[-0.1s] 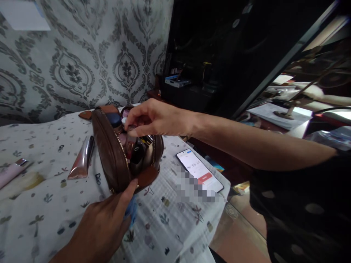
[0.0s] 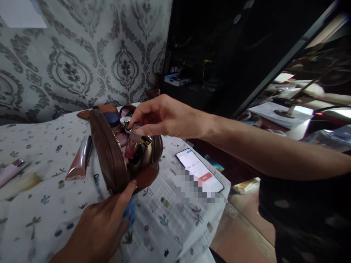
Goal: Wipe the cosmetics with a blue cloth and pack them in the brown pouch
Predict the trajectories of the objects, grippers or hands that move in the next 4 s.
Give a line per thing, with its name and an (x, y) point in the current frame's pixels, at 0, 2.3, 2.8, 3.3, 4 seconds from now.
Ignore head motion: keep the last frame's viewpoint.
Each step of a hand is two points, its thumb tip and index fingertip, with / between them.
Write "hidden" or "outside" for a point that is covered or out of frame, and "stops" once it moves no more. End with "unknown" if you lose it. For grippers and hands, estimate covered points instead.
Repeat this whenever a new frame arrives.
blue cloth: (129, 212) (128, 202) (129, 203) (129, 203) (93, 219)
small pink lip gloss bottle: (132, 145) (142, 159) stops
left hand: (120, 206)/(134, 176) (112, 201)/(132, 178) (111, 202)/(132, 178) (115, 203)/(134, 178) (84, 227)/(92, 215)
right hand: (134, 133)/(133, 130) (150, 151)/(152, 160) unknown

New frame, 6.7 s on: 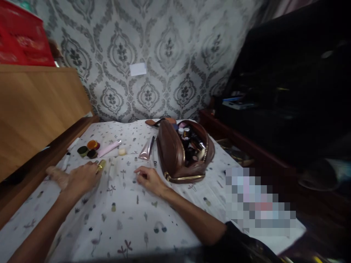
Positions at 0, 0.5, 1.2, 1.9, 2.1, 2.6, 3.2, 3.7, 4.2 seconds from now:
blue cloth: (94, 172) (135, 175) (133, 183) (132, 178) (132, 178) (133, 176) (134, 176) (133, 175) (135, 181)
gold cosmetic tube: (101, 166) (145, 172) (144, 179) (143, 167) (144, 168) (146, 165) (144, 165) (144, 164) (140, 174)
left hand: (101, 167)/(96, 174) (140, 165)/(136, 169) (140, 162)/(140, 164) (137, 159)/(131, 164) (136, 159)/(130, 166) (136, 158)/(136, 160) (135, 158)/(136, 157) (134, 157)/(134, 158) (139, 157)/(134, 164)
right hand: (138, 177)/(133, 174) (135, 177)/(135, 174) (133, 178)/(139, 180) (135, 171)/(137, 167) (137, 175)/(138, 165) (140, 171)/(139, 165) (142, 160)/(141, 164) (139, 166)/(142, 169) (131, 177)/(135, 175)

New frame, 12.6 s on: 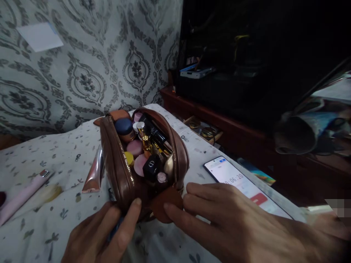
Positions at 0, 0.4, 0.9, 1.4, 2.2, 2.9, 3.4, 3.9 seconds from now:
blue cloth: hidden (111, 235) (84, 236) (65, 207) (59, 214) (56, 219) (54, 221) (55, 223)
right hand: (182, 218)/(174, 219) (180, 223)/(161, 220) outside/(107, 262) outside outside/(67, 235) (69, 253)/(60, 255) outside/(61, 261) outside

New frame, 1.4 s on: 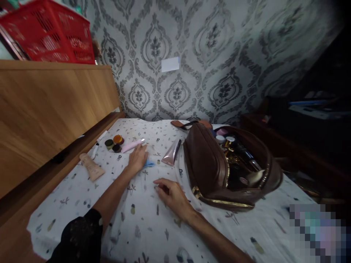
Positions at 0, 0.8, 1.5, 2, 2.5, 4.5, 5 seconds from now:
blue cloth: (149, 164) (149, 165) (150, 166) (149, 166) (150, 168) (156, 195) (167, 193)
amber jar with orange lid: (118, 140) (118, 140) (118, 140) (118, 140) (118, 140) (156, 177) hidden
left hand: (147, 152)/(147, 147) (149, 150)/(149, 155) (153, 153)/(152, 154) (153, 153)/(151, 154) (154, 155)/(151, 154) (168, 181)/(163, 174) (180, 171)/(177, 170)
right hand: (156, 187)/(152, 185) (162, 182)/(161, 176) (162, 185)/(158, 183) (159, 192)/(154, 186) (157, 194)/(153, 191) (158, 195)/(159, 172) (159, 198)/(158, 185)

